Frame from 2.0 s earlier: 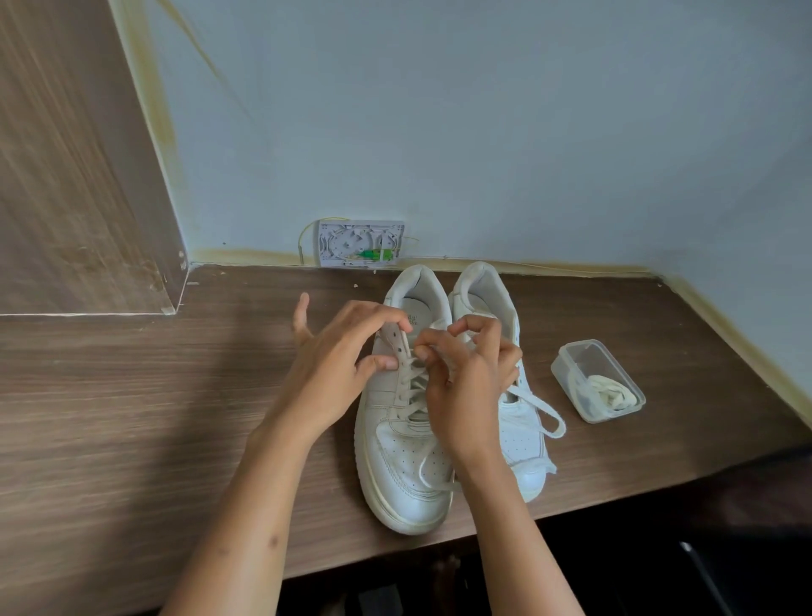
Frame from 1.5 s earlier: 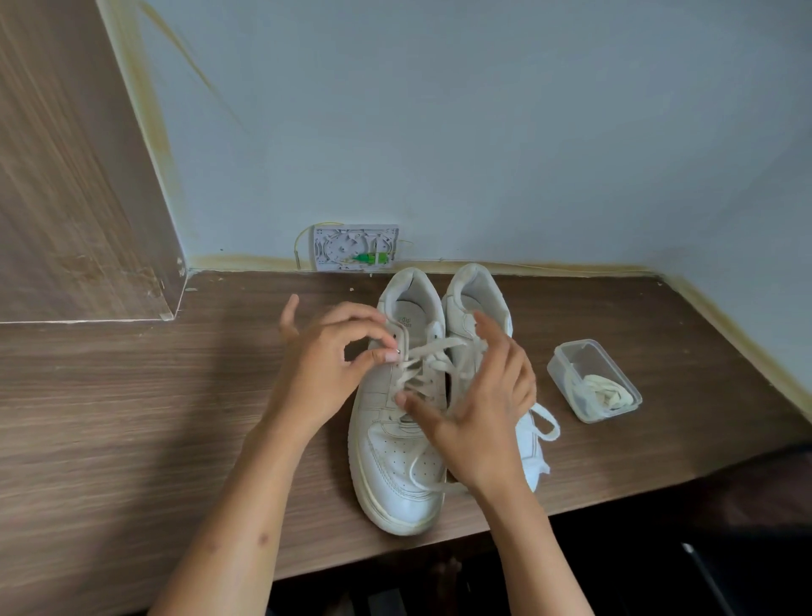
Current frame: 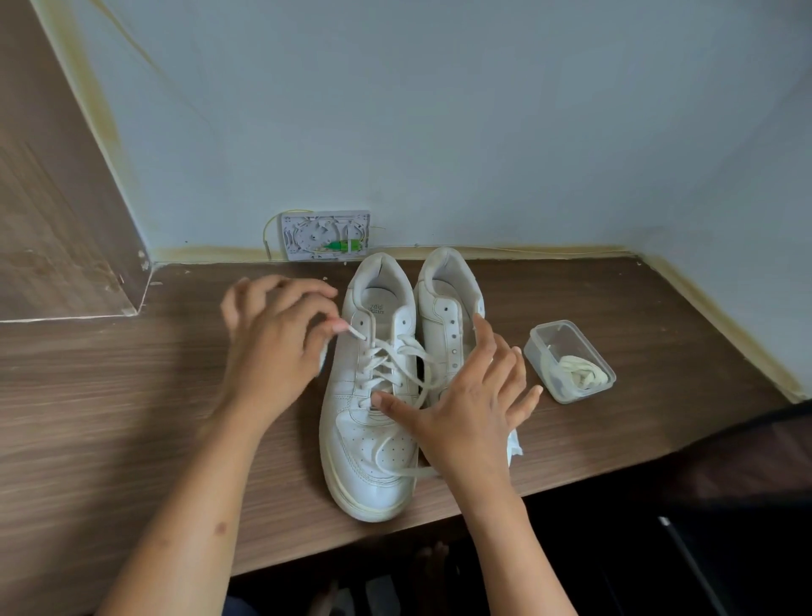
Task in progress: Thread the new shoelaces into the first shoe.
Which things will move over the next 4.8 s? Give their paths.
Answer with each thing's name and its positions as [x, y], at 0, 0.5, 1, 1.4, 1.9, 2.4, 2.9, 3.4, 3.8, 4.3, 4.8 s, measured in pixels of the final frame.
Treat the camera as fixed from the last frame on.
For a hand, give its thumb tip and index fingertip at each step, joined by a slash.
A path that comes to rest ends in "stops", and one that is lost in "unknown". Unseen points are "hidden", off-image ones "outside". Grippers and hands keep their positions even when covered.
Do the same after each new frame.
left hand: [343, 316]/[336, 320] [368, 341]/[357, 330] [335, 310]/[324, 312] [307, 299]/[305, 302] [318, 307]/[321, 304] [330, 317]/[345, 293] [345, 318]/[358, 297] [348, 326]/[370, 309] [350, 328]/[365, 313] [351, 327]/[364, 306] [350, 330]/[366, 301]
right hand: [368, 387]/[486, 312] [368, 387]/[481, 315] [368, 386]/[472, 317] [479, 368]/[487, 354] [539, 431]/[538, 435] [524, 429]/[516, 429] [537, 370]/[534, 360] [411, 337]/[406, 327] [375, 327]/[374, 315] [370, 322]/[364, 311] [372, 327]/[365, 312]

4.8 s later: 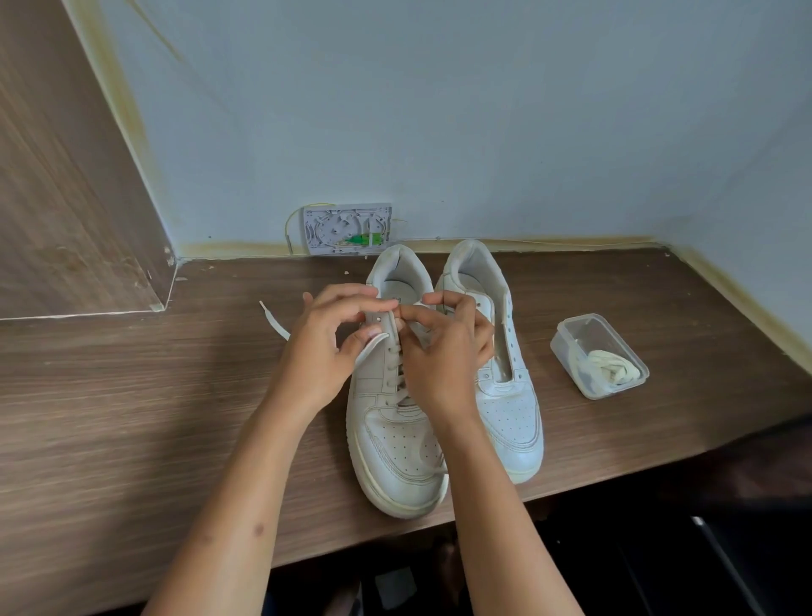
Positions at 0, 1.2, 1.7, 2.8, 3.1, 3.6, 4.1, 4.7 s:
white shoelace: [396, 365] [404, 357] [389, 351] [386, 351] [380, 349] [382, 351] [380, 360] [369, 350]
left hand: [377, 325]/[393, 295] [388, 324]/[377, 309] [294, 286]/[274, 269] [333, 297]/[320, 299] [274, 291]/[277, 315] [324, 374]/[313, 356] [367, 384]/[363, 376] [357, 338]/[350, 338]
right hand: [399, 321]/[392, 307] [395, 416]/[505, 299] [395, 417]/[499, 303] [395, 415]/[498, 303] [396, 414]/[499, 303] [396, 412]/[501, 302] [385, 379]/[430, 304] [385, 363]/[376, 359]

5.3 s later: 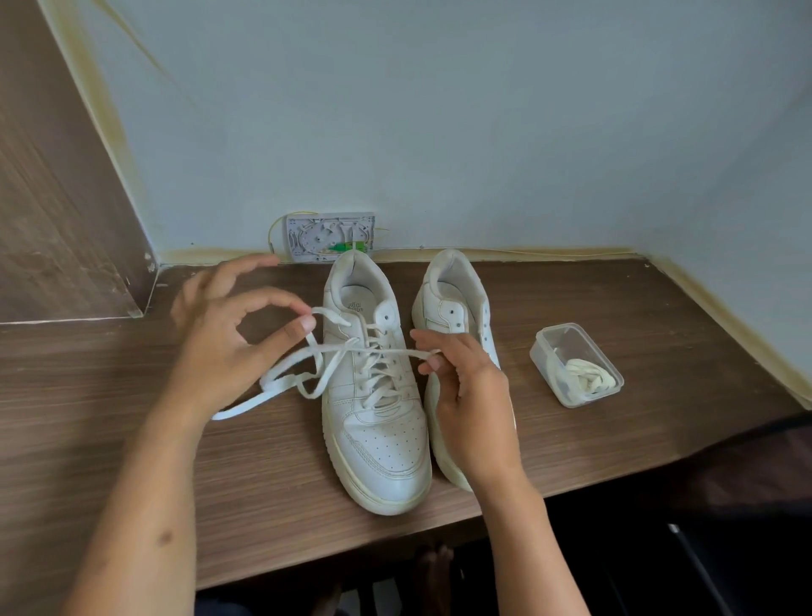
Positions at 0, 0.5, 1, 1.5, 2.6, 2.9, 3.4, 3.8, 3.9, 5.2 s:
white sneaker: [374, 400] [374, 400] [374, 400] [369, 419] stops
white shoelace: [355, 357] [381, 383] [378, 367] [377, 391] [378, 397] [377, 394] [375, 375] [373, 370] [372, 369] [380, 367]
left hand: [320, 322]/[314, 315] [403, 324]/[409, 312] [363, 302]/[363, 310] [389, 315]/[389, 324] [390, 330]/[391, 334] [392, 338]/[389, 340] [365, 307]/[378, 300] [363, 320]/[381, 307] [366, 324]/[381, 310] [364, 326]/[363, 325]
right hand: [440, 363]/[412, 333] [424, 327]/[448, 298] [400, 351]/[400, 333] [391, 329]/[405, 350] [417, 338]/[410, 362] [418, 333]/[410, 360] [431, 337]/[429, 354] [447, 323]/[457, 318] [413, 335]/[420, 323] [470, 324]/[501, 315]

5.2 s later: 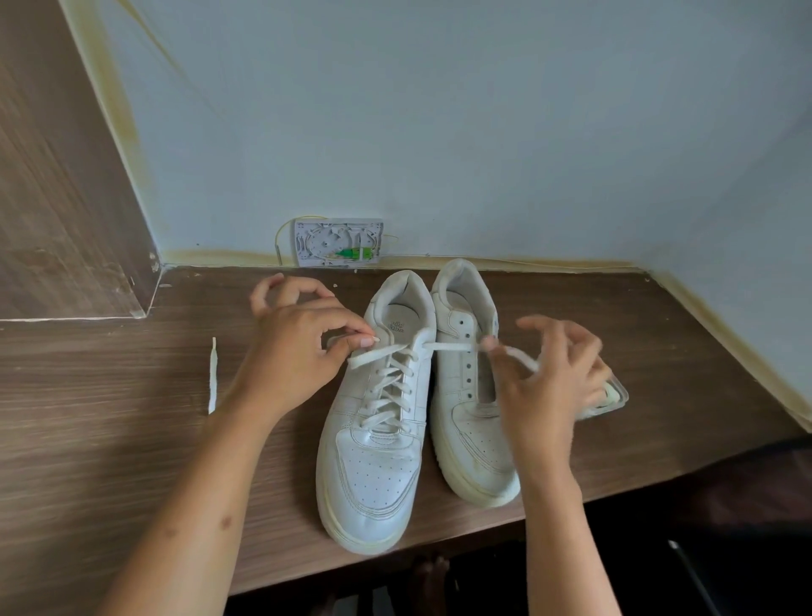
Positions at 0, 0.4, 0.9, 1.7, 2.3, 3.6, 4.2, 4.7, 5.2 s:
white shoelace: [390, 377] [389, 378] [389, 378] [389, 392] [395, 392] [383, 386] [393, 372] [397, 358] [392, 370]
left hand: [376, 335]/[373, 334] [365, 330]/[363, 332] [367, 334]/[364, 336] [379, 373]/[390, 394] [399, 390]/[412, 394] [376, 375]/[379, 354] [370, 348]/[379, 346] [303, 308]/[298, 313] [378, 353]/[370, 348]
right hand: [480, 336]/[511, 328] [487, 344]/[489, 343] [437, 348]/[447, 337] [410, 400]/[403, 416] [387, 430]/[398, 455] [389, 380]/[383, 363] [435, 368]/[433, 345] [561, 365]/[538, 345] [430, 380]/[434, 339]

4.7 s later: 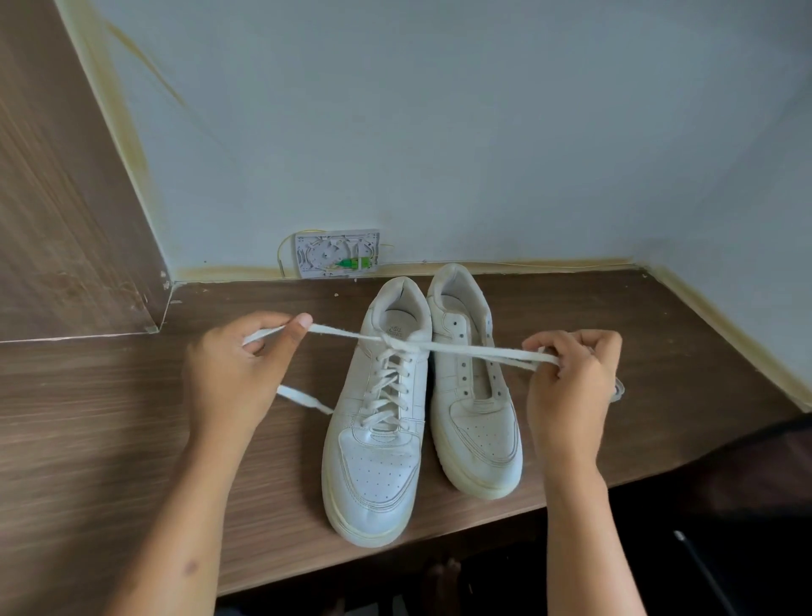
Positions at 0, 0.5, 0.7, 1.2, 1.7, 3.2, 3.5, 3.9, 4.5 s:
white shoelace: [393, 359] [395, 371] [392, 373] [384, 375] hidden [410, 416] [388, 389] [376, 417] [376, 417]
left hand: [303, 315]/[299, 321] [374, 355]/[368, 351] [373, 348]/[367, 355] [346, 353]/[346, 371] [398, 371]/[421, 412] [414, 249]/[417, 248] [403, 304]/[399, 316] [390, 293]/[410, 289] [379, 341]/[382, 319]
right hand: [551, 359]/[528, 342] [425, 378]/[428, 340] [423, 357]/[418, 356] [471, 363]/[458, 365] [416, 415]/[392, 428] [426, 272]/[419, 260] [411, 323]/[409, 333] [394, 323]/[387, 334] [381, 318]/[380, 331]

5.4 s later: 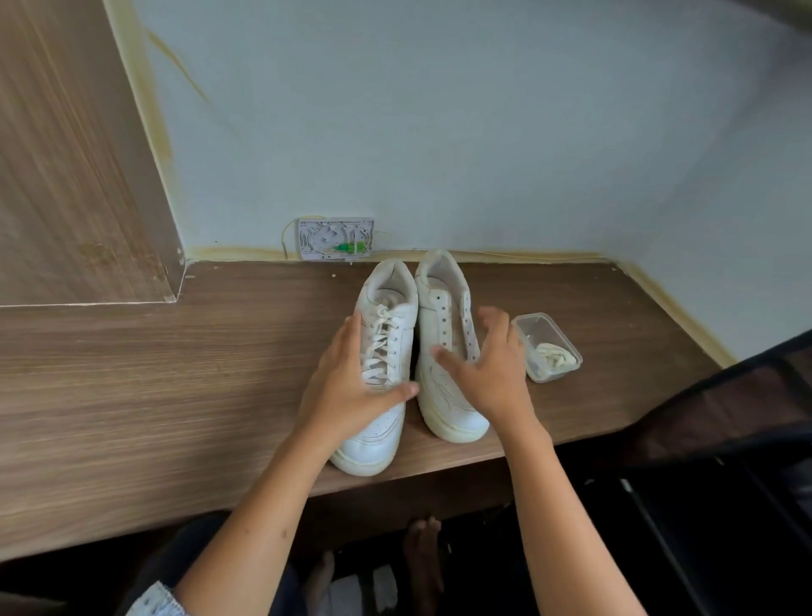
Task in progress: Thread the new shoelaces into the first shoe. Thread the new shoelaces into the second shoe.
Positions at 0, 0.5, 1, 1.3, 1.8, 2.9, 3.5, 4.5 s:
white sneaker: [379, 375] [347, 341] [334, 340] stops
white shoelace: [553, 357] [553, 357] [553, 357] [553, 357] [549, 353] [513, 314] [486, 352] [496, 362]
left hand: [419, 381]/[357, 306] [372, 349]/[320, 289] [382, 342]/[338, 267] [420, 347]/[412, 286] [413, 343]/[418, 300] [429, 306]/[441, 326] [457, 349]/[485, 329] [463, 331]/[462, 325]
right hand: [433, 346]/[478, 311] [412, 386]/[481, 343] [466, 335]/[503, 324] [558, 337]/[542, 324] [553, 350]/[539, 340] [543, 292]/[555, 286] [481, 355]/[482, 331] [491, 347]/[485, 340]

